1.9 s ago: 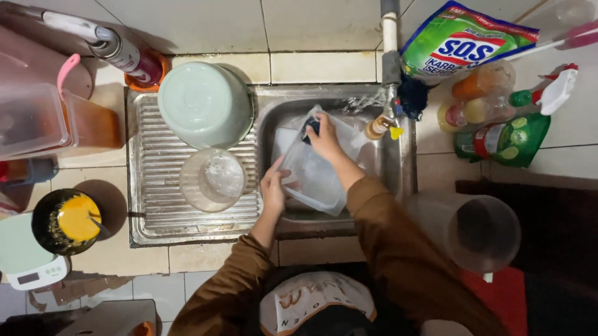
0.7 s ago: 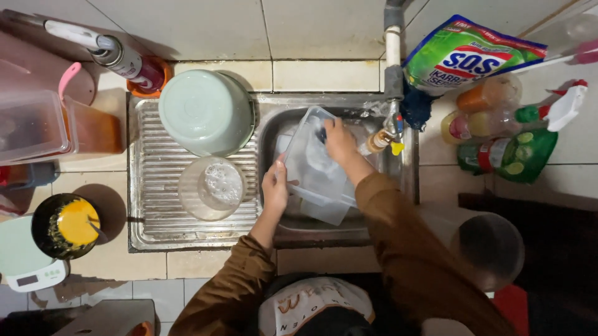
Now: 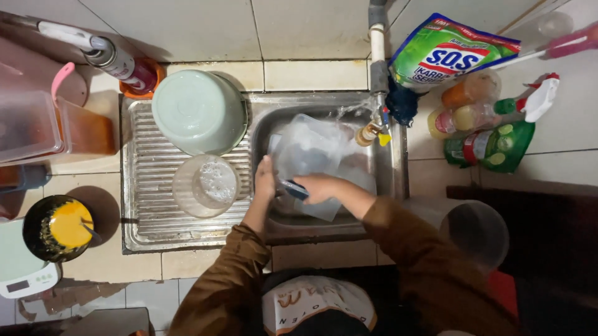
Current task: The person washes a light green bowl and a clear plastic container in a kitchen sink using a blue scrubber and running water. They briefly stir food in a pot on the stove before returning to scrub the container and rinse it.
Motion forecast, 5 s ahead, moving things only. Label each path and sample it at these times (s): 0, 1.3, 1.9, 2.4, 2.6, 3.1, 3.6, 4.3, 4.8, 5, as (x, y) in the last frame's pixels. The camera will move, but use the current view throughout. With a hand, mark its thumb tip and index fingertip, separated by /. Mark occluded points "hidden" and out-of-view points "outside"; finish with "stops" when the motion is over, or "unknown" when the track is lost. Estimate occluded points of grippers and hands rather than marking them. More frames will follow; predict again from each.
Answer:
clear rectangular plastic container: (310, 154) (331, 141) (332, 156) stops
dark blue scrubber: (295, 189) (349, 144) (371, 157) (271, 191) (254, 189) (307, 187) (355, 156) (349, 169) (376, 164) (387, 170)
round clear plastic tub: (206, 186) (206, 186) (206, 186) (206, 186) (200, 181) (278, 162) (358, 124) (336, 128) (335, 137) (344, 138)
left hand: (268, 155)/(271, 155) (340, 171)/(335, 161) (377, 126)/(378, 130) (260, 188)/(252, 164) (232, 201)/(229, 182) (236, 185)/(241, 170) (259, 174)/(265, 162) (324, 162)/(335, 152) (313, 121)/(317, 127) (316, 132)/(320, 136)
right hand: (295, 208)/(292, 182) (356, 112)/(349, 130) (370, 147)/(371, 147) (276, 200)/(262, 170) (259, 202)/(250, 179) (307, 167)/(308, 170) (347, 158)/(346, 151) (352, 174)/(343, 161) (374, 153)/(385, 144) (393, 159)/(396, 156)

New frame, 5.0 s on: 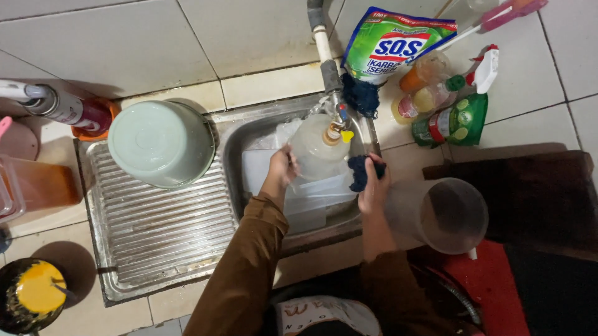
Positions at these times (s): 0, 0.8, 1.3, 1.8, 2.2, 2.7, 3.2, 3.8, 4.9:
dark blue scrubber: (363, 172) (317, 141) (318, 147) (336, 155) (359, 169) (355, 179) (355, 180) (353, 183) (358, 99)
round clear plastic tub: (318, 147) (265, 122) (252, 136) (299, 137) (325, 130) (314, 145) (258, 139) (309, 138) (306, 136)
left hand: (289, 147)/(294, 150) (228, 128)/(242, 135) (269, 161)/(265, 157) (297, 167)/(298, 167) (321, 158)/(328, 155) (308, 151)/(307, 152) (234, 155)/(242, 152) (302, 168)/(307, 164) (304, 169)/(315, 162)
right hand: (367, 161)/(370, 157) (336, 124)/(319, 126) (325, 118)/(316, 137) (338, 134)/(341, 137) (362, 147)/(358, 157) (354, 159)/(351, 166) (354, 162)/(351, 167) (355, 169)/(358, 168) (370, 117)/(377, 107)

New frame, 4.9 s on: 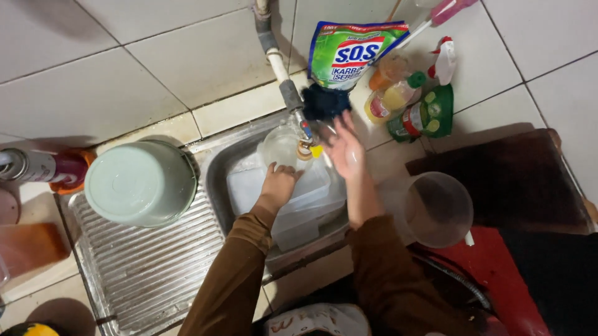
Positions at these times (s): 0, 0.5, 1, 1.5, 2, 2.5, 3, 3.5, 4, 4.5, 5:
dish soap bottle with green cap: (392, 98) (386, 102) (322, 207) (217, 152) (241, 126) (253, 126) (256, 127) (282, 196) (262, 185) (262, 167) (255, 156)
left hand: (290, 181)/(300, 173) (299, 182)/(305, 168) (274, 194)/(287, 210) (247, 170)/(221, 153) (271, 155)/(238, 128) (276, 156)/(245, 126) (278, 156)/(247, 126) (284, 201)/(262, 155) (258, 198)/(252, 167) (273, 180)/(250, 143) (270, 168)/(244, 139)
right hand: (342, 122)/(348, 112) (399, 86)/(406, 78) (345, 213)/(350, 205) (304, 234)/(301, 212) (311, 230)/(305, 212) (307, 232)/(300, 219) (308, 233)/(300, 222) (278, 205)/(278, 146) (279, 191)/(272, 159) (266, 186)/(266, 141) (262, 174)/(263, 136)

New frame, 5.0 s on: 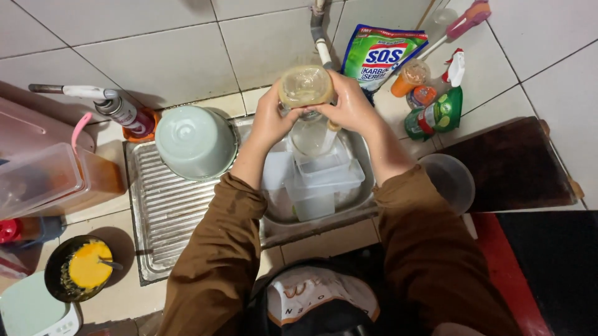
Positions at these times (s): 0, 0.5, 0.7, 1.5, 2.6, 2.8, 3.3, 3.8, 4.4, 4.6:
dark blue scrubber: (356, 97) (356, 97) (356, 97) (356, 97) (356, 97) (356, 97) (358, 109) (251, 185) (223, 225) (208, 223)
round clear plastic tub: (313, 137) (313, 137) (313, 137) (313, 137) (312, 127) (304, 129) (289, 138) (261, 178) (226, 211) (226, 212)
dish soap bottle with green cap: (306, 90) (308, 96) (308, 96) (286, 163) (409, 105) (411, 99) stops
left hand: (312, 108)/(297, 81) (309, 109)/(300, 91) (308, 111)/(300, 94) (283, 159)/(285, 157) (302, 140)/(293, 120) (292, 143)/(282, 122) (270, 158)/(257, 136) (244, 202)/(228, 180) (210, 235)/(194, 213) (215, 235)/(198, 215)
right hand: (305, 110)/(312, 78) (314, 108)/(318, 86) (317, 110)/(319, 88) (305, 187)/(283, 178) (417, 103)/(411, 101) (381, 119)/(385, 120) (345, 126)/(352, 114) (264, 201)/(250, 187) (231, 222)/(237, 221) (221, 232)/(221, 220)

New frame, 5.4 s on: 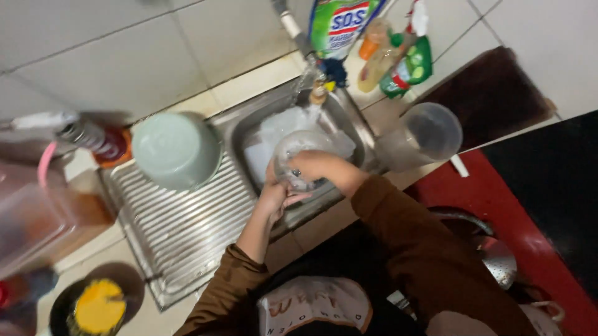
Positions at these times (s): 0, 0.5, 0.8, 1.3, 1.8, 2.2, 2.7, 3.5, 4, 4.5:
clear rectangular plastic container: (288, 131) (288, 131) (288, 131) (288, 131) (288, 131) (288, 131) (296, 126) (291, 138) (276, 150) (275, 168)
dark blue scrubber: (296, 172) (362, 130) (365, 127) (369, 123) (371, 115) (365, 103) (370, 100) (379, 95) (277, 161) (296, 128)
round clear plastic tub: (304, 159) (367, 102) (380, 90) stops
left hand: (292, 186)/(273, 155) (358, 123)/(341, 105) (371, 105)/(353, 90) (371, 102)/(354, 91) (374, 111)/(354, 100) (373, 107)/(355, 98) (341, 145)/(331, 134) (275, 126)/(276, 133) (235, 166)/(245, 166) (230, 175)/(234, 173)
right hand: (307, 177)/(290, 167) (354, 120)/(361, 111) (368, 119)/(356, 104) (369, 107)/(376, 100) (365, 107)/(372, 100) (370, 104)/(372, 101) (378, 102)/(379, 104) (369, 95)/(372, 88) (281, 163)/(275, 151) (290, 127)/(287, 120)

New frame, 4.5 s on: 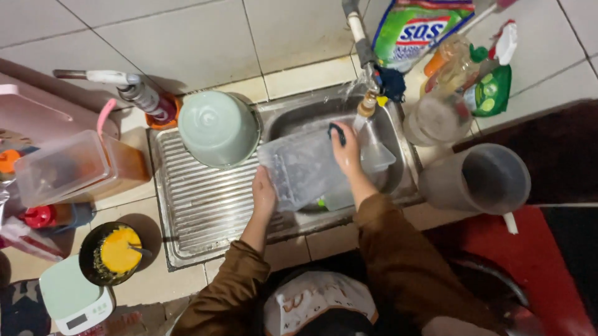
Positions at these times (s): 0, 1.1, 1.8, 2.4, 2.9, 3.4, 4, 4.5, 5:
clear rectangular plastic container: (305, 168) (308, 163) (313, 146) (312, 149) (319, 156) (303, 151) (298, 138) (297, 132) (297, 132)
dark blue scrubber: (336, 133) (341, 154) (319, 170) (298, 184) (317, 137) (292, 185) (364, 169) (382, 134) (319, 150)
clear rectangular plastic lid: (374, 159) (374, 159) (374, 159) (374, 159) (374, 159) (374, 159) (352, 163) (342, 156) (297, 171)
left hand: (259, 164)/(264, 162) (257, 172)/(268, 173) (295, 159)/(280, 132) (286, 150)/(277, 140) (293, 158)/(283, 145) (284, 151)/(269, 139) (300, 146)/(291, 125) (320, 164)/(321, 156) (266, 181)/(278, 166)
right hand: (330, 131)/(329, 124) (349, 135)/(330, 146) (339, 179)/(320, 167) (284, 162)/(285, 158) (319, 146)/(317, 138) (280, 193)/(290, 182) (365, 164)/(366, 165) (369, 139)/(370, 125) (307, 164)/(309, 151)

